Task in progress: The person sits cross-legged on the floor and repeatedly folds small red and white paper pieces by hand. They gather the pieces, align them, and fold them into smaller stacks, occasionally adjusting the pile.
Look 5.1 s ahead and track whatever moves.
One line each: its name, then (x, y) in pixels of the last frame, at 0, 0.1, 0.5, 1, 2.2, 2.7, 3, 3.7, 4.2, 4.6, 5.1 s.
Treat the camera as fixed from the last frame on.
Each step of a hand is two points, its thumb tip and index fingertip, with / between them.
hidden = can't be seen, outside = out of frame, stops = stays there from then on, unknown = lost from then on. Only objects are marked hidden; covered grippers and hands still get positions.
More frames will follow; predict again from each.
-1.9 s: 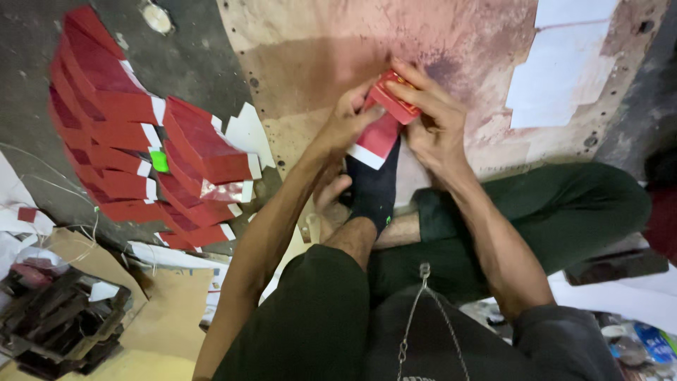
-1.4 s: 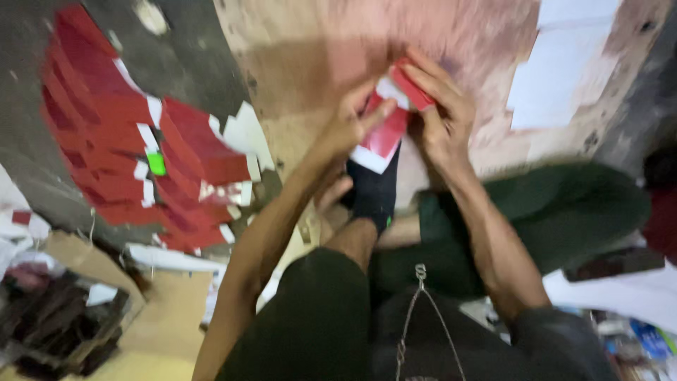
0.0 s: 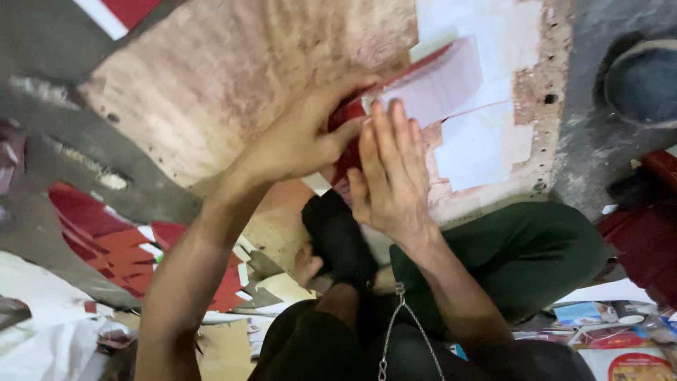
stack of red and white paper pieces: (397, 104) (387, 93) (391, 86) (394, 82) (406, 85) (403, 86) (396, 82) (364, 119) (405, 97) (408, 85) (395, 99)
round dark pressing stone: (645, 85) (645, 85) (645, 85) (645, 85) hidden hidden hidden (421, 95) (507, 62) (521, 112) (460, 60)
left hand: (366, 124)/(376, 81) (378, 105)/(388, 58) (389, 85)/(391, 57) (361, 111)/(399, 72) (381, 117)/(383, 86) (374, 130)/(383, 96) (363, 127)/(380, 88) (389, 127)/(355, 66) (393, 129)/(355, 66) (391, 122)/(354, 62) (396, 120)/(362, 67)
right hand: (363, 158)/(373, 120) (363, 140)/(386, 96) (360, 126)/(424, 63) (396, 113)/(465, 51) unknown

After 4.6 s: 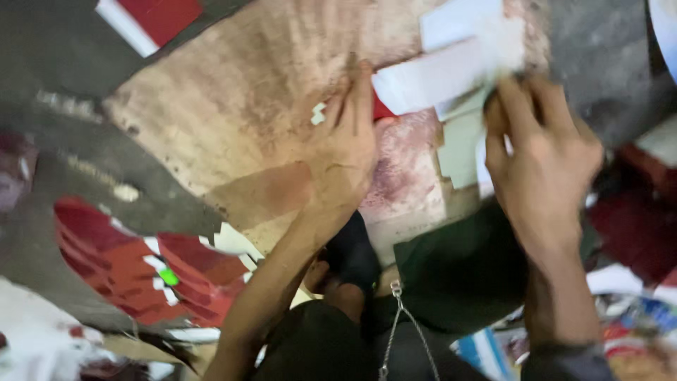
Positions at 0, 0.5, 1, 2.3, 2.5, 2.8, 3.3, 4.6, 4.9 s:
stack of red and white paper pieces: (413, 85) (402, 98) (418, 80) (399, 102) (406, 96) (388, 104) (444, 102) (425, 78) (420, 90)
round dark pressing stone: (513, 106) (455, 63) (496, 112) (457, 56) (475, 109) (438, 103) (638, 74) (624, 77) (624, 77)
left hand: (398, 120)/(366, 66) (402, 118)/(372, 70) (397, 123)/(364, 73) (398, 128)/(368, 78) (407, 129)/(362, 80) (396, 133)/(380, 96) (375, 118)/(383, 85) (387, 104)/(376, 64) (383, 95)/(363, 56)
right hand: (498, 104)/(504, 68) (440, 104)/(481, 60) (465, 122)/(494, 73) (428, 92)/(454, 46) (433, 112)/(468, 80) (438, 132)/(513, 90) (486, 124)/(588, 71) (416, 124)/(417, 111) (413, 125)/(412, 112)

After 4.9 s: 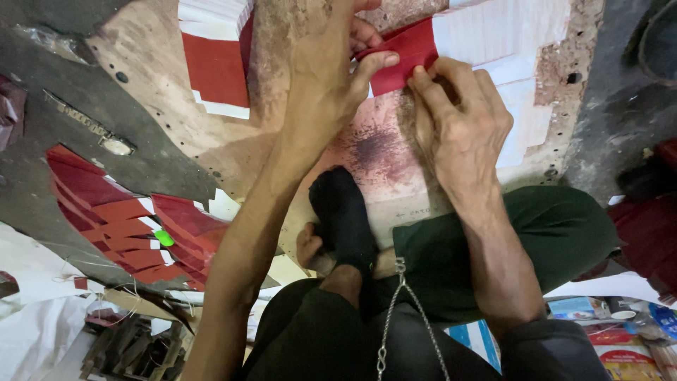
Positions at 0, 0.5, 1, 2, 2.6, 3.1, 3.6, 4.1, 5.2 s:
stack of red and white paper pieces: (434, 44) (430, 41) (437, 48) (437, 53) (485, 49) (459, 46) (417, 120) (367, 183) (367, 187)
left hand: (392, 48)/outside (399, 52)/(383, 14) (398, 76)/(424, 45) (421, 79)/(430, 49) (442, 64)/(454, 40) (422, 62)/(428, 31) (409, 139)/(407, 95) (358, 209)/(350, 180) (348, 211)/(356, 187)
right hand: (422, 86)/(422, 71) (423, 89)/(423, 76) (445, 90)/(448, 71) (467, 104)/(456, 54) (430, 123)/(470, 76) (406, 158)/(435, 126) (416, 169)/(425, 147) (385, 192)/(397, 191) (414, 168)/(418, 150)

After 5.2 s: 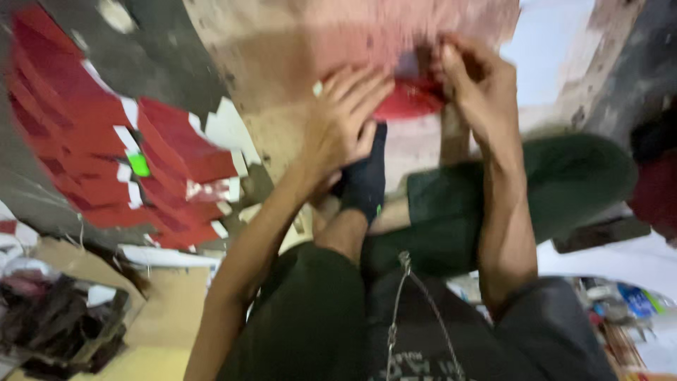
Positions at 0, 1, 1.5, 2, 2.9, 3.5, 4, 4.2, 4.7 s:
left hand: (372, 127)/(390, 92) (386, 138)/(388, 94) (389, 138)/(388, 94) (391, 136)/(389, 91) (391, 136)/(389, 88) (388, 136)/(386, 90) stops
right hand: (455, 75)/(460, 60) (426, 91)/(440, 75) (429, 84)/(440, 71) (425, 88)/(437, 71) (421, 84)/(435, 67) (421, 82)/(437, 63) (415, 89)/(428, 73) (415, 81)/(427, 64) (409, 83)/(424, 64)

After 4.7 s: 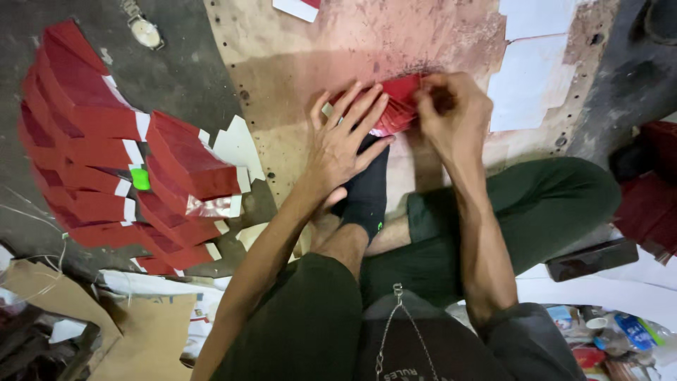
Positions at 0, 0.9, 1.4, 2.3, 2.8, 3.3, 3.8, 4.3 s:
stack of red and white paper pieces: (395, 104) (392, 104) (386, 98) (384, 96) (378, 95) (377, 87) (372, 86) (372, 79)
left hand: (389, 136)/(385, 90) (384, 135)/(379, 92) (382, 134)/(376, 90) (378, 132)/(369, 88) (376, 134)/(368, 89) (376, 132)/(366, 88) (374, 134)/(364, 91) (370, 130)/(358, 86)
right hand: (414, 85)/(428, 68) (410, 82)/(422, 69) (407, 82)/(419, 64) (400, 80)/(413, 64) (401, 77)/(410, 59) (394, 78)/(403, 61) (393, 75)/(401, 58) (384, 84)/(396, 65)

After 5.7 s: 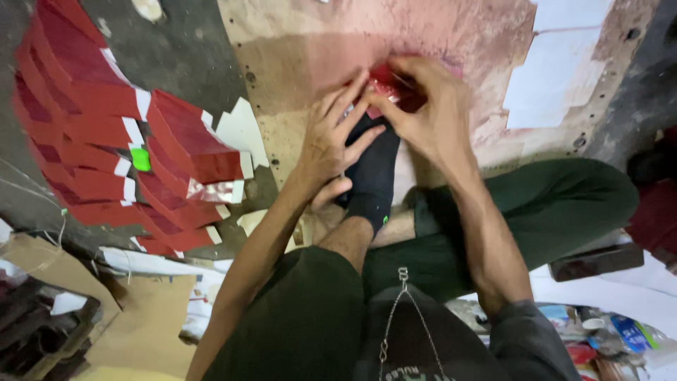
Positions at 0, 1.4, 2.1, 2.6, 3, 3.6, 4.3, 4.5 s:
left hand: (381, 132)/(371, 92) (377, 130)/(364, 90) (377, 129)/(363, 86) (377, 126)/(361, 85) (374, 126)/(361, 87) (371, 124)/(359, 90) (367, 119)/(361, 91) (368, 115)/(365, 78)
right hand: (398, 83)/(408, 61) (385, 79)/(394, 48) (392, 80)/(398, 52) (372, 90)/(388, 72) (389, 81)/(396, 60) (386, 80)/(392, 62) (380, 85)/(393, 54) (390, 93)/(395, 68)

